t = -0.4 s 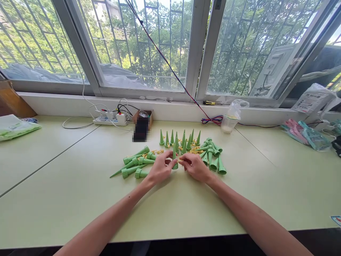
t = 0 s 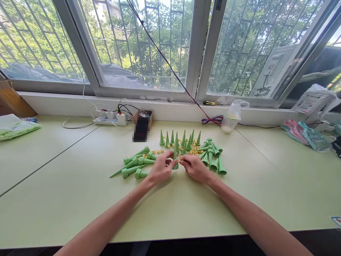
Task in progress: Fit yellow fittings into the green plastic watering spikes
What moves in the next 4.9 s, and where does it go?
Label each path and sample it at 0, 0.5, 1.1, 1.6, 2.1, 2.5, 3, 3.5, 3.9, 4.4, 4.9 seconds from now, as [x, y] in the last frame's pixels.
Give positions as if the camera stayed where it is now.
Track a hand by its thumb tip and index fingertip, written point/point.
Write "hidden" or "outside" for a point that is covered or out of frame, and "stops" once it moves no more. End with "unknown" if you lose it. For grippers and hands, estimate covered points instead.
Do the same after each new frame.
left hand: [180, 161]/[178, 160] [179, 160]/[180, 159] [177, 154]/[177, 154] [178, 157]/[178, 157] [179, 161]/[179, 160] [182, 162]/[180, 162] [178, 157]/[177, 159] [179, 158]/[179, 159] [180, 159]/[179, 159] [179, 159]/[181, 156] [178, 154]/[177, 155]
right hand: [180, 161]/[184, 168] [181, 160]/[183, 169] [177, 163]/[176, 157] [178, 164]/[177, 161] [181, 160]/[185, 169] [181, 159]/[187, 168] [179, 161]/[178, 157] [180, 162]/[179, 163] [179, 161]/[182, 167] [181, 159]/[182, 168] [177, 163]/[176, 157]

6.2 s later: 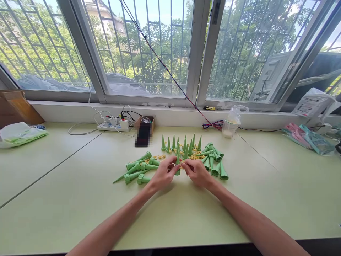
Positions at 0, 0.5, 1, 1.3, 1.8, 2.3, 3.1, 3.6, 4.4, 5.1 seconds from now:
right hand: [182, 164]/[189, 173] [181, 166]/[179, 161] [181, 167]/[180, 168] [182, 165]/[181, 170] [183, 164]/[184, 173] [181, 164]/[181, 168] [181, 167]/[180, 164] [183, 164]/[187, 172] [183, 163]/[180, 160] [181, 165]/[178, 165]

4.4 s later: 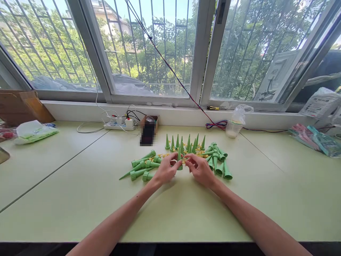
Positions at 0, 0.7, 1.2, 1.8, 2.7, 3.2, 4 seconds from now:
right hand: [186, 162]/[183, 159] [185, 163]/[181, 163] [186, 162]/[188, 170] [184, 165]/[183, 162] [185, 164]/[186, 167] [187, 160]/[194, 169] [184, 165]/[182, 163]

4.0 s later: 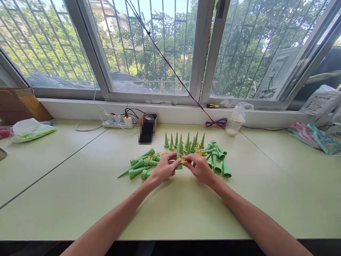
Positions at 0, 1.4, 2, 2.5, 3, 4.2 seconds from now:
right hand: [183, 163]/[181, 161] [185, 159]/[188, 169] [183, 163]/[181, 160] [183, 163]/[183, 162] [186, 160]/[192, 169] [184, 162]/[183, 165]

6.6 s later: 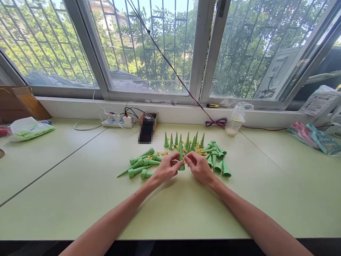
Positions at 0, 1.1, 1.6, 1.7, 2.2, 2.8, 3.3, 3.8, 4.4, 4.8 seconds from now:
left hand: [186, 161]/[185, 161] [184, 160]/[184, 158] [184, 160]/[184, 160] [185, 159]/[183, 159] [184, 159]/[182, 159] [187, 164]/[186, 162] [187, 166]/[186, 164] [182, 156]/[180, 153] stops
right hand: [185, 158]/[186, 162] [185, 160]/[187, 168] [186, 158]/[188, 169] [185, 158]/[187, 167] [183, 161]/[185, 164] [187, 156]/[192, 166] [187, 157]/[194, 167] [184, 160]/[183, 159] [184, 160]/[187, 168] [185, 158]/[188, 169]

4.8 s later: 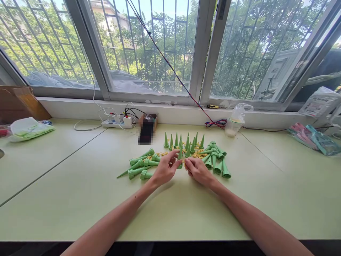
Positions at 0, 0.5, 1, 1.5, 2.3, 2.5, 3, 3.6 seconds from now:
right hand: [184, 159]/[187, 170] [185, 158]/[188, 169] [184, 160]/[186, 165] [185, 157]/[189, 169] [184, 159]/[184, 162] [184, 161]/[185, 165] [184, 158]/[188, 170] [184, 157]/[188, 166]

